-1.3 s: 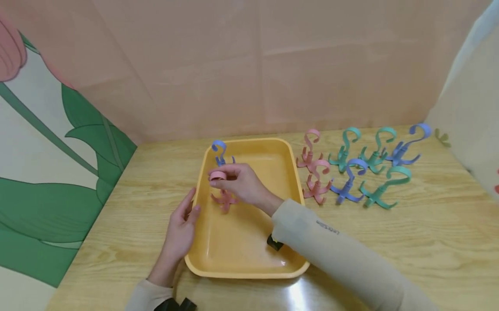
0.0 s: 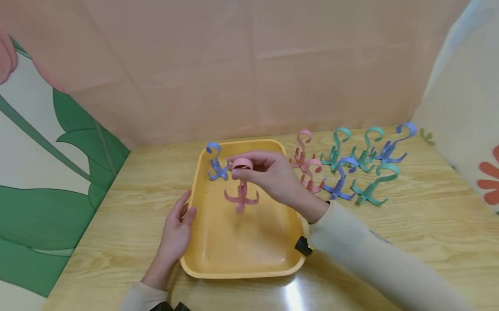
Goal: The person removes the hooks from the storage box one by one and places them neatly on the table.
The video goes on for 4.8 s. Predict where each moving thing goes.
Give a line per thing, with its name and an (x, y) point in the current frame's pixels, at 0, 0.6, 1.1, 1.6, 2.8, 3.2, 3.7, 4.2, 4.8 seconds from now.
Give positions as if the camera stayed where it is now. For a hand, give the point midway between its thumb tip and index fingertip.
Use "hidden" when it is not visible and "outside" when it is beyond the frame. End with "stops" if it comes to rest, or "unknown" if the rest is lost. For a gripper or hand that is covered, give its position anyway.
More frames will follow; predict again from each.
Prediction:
pink plastic four-prong hook: (242, 187) (292, 186) (343, 191) (395, 193) (423, 185) (414, 185) (411, 186) (415, 188) (415, 188)
right hand: (241, 169) (298, 168) (355, 174) (415, 171) (445, 161) (432, 165) (427, 168) (430, 166) (435, 161)

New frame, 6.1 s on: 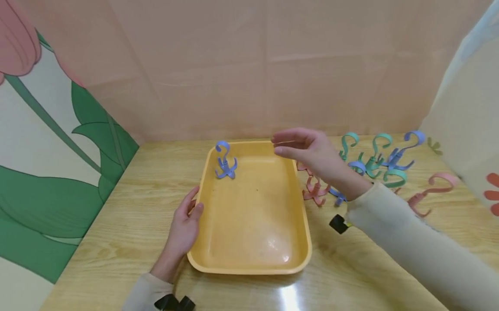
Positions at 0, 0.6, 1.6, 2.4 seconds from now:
right hand: (284, 145) (245, 146) (231, 155) (229, 151)

